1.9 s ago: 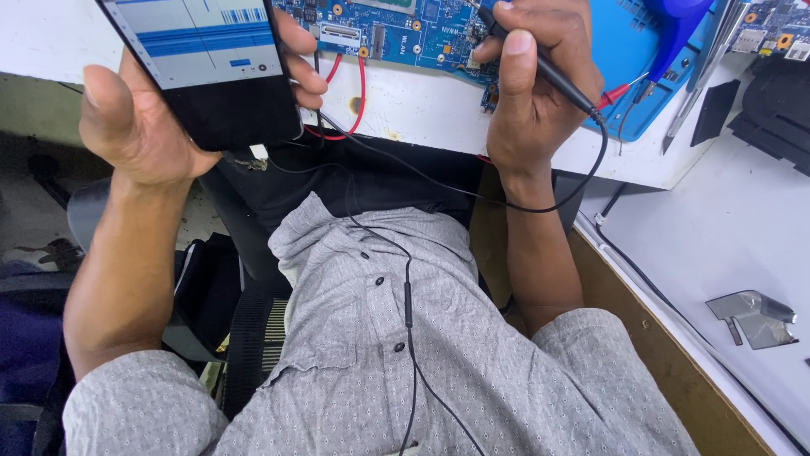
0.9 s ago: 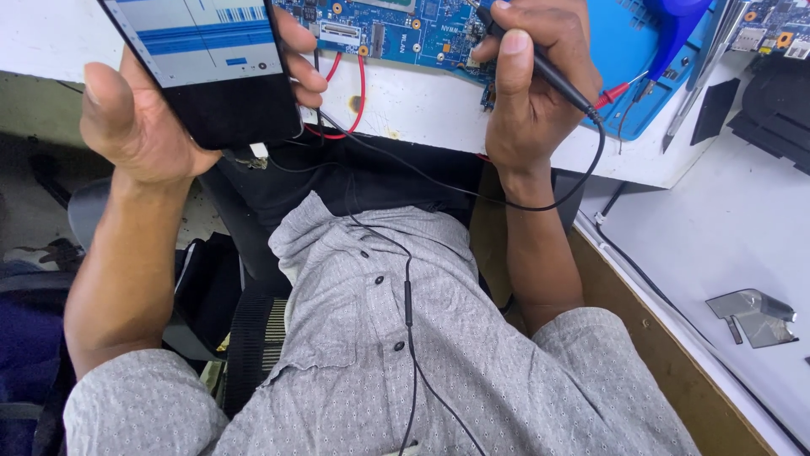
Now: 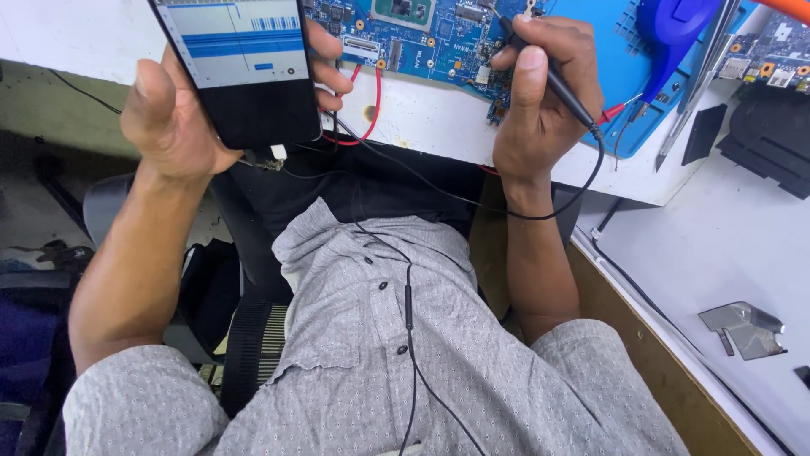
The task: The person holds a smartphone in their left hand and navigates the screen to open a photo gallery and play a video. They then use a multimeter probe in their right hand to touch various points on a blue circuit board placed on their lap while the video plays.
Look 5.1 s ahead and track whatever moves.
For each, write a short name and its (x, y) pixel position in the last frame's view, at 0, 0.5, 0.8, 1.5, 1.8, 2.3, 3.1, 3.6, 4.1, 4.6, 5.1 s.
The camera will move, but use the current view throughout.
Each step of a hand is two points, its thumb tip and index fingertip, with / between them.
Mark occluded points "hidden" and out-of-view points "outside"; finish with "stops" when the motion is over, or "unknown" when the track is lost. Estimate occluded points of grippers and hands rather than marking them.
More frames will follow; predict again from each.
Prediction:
black smartphone: (240, 51) (229, 43) (232, 48) (248, 37) stops
left hand: (141, 78)/(304, 22) (231, 126)/(293, 44) (241, 82)/(295, 6) (241, 117)/(271, 1) (274, 129)/(275, 7) (296, 133)/(281, 18) (274, 129)/(276, 9) (266, 123)/(284, 15) (260, 120)/(283, 11) stops

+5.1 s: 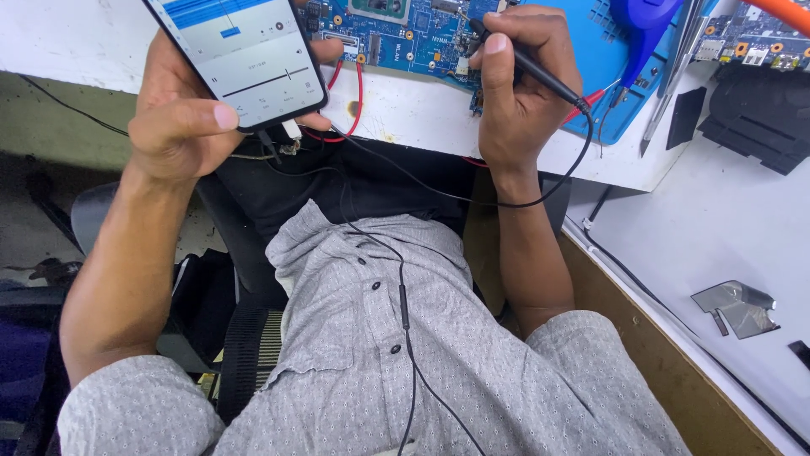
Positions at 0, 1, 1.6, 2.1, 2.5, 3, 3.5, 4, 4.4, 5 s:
black smartphone: (225, 29) (226, 26) (227, 26) (227, 26) (228, 25) (225, 26) (226, 23) (226, 24) (225, 22) (224, 10)
black multimeter probe: (523, 61) (528, 56) (532, 49) (532, 48) (546, 41) (534, 30) (532, 27) (532, 27) (532, 27) outside
left hand: (240, 114)/(259, 5) (238, 114)/outside (238, 112)/outside (238, 112)/outside (237, 112)/outside (235, 111)/outside (234, 110)/outside (234, 110)/outside (235, 109)/outside (236, 103)/outside
right hand: (504, 38)/(491, 26) (512, 42)/(504, 6) (514, 36)/outside (515, 33)/outside (530, 29)/outside (525, 30)/outside (522, 31)/outside (520, 29)/outside (521, 31)/outside (519, 29)/outside

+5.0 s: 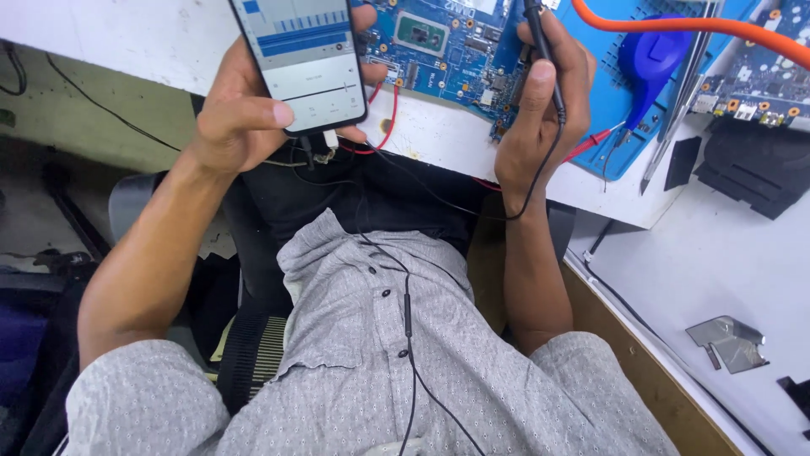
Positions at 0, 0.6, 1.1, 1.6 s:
black smartphone: (300, 34) (225, 49) (178, 28) outside
black multimeter probe: (543, 48) (528, 60) (526, 68) (536, 65)
left hand: (298, 110)/(339, 12) (237, 139)/(289, 46) (137, 75)/(243, 24) (79, 77)/outside
right hand: (543, 72)/(549, 23) (541, 73)/(537, 25) (542, 84)/(536, 38) (545, 85)/(549, 37)

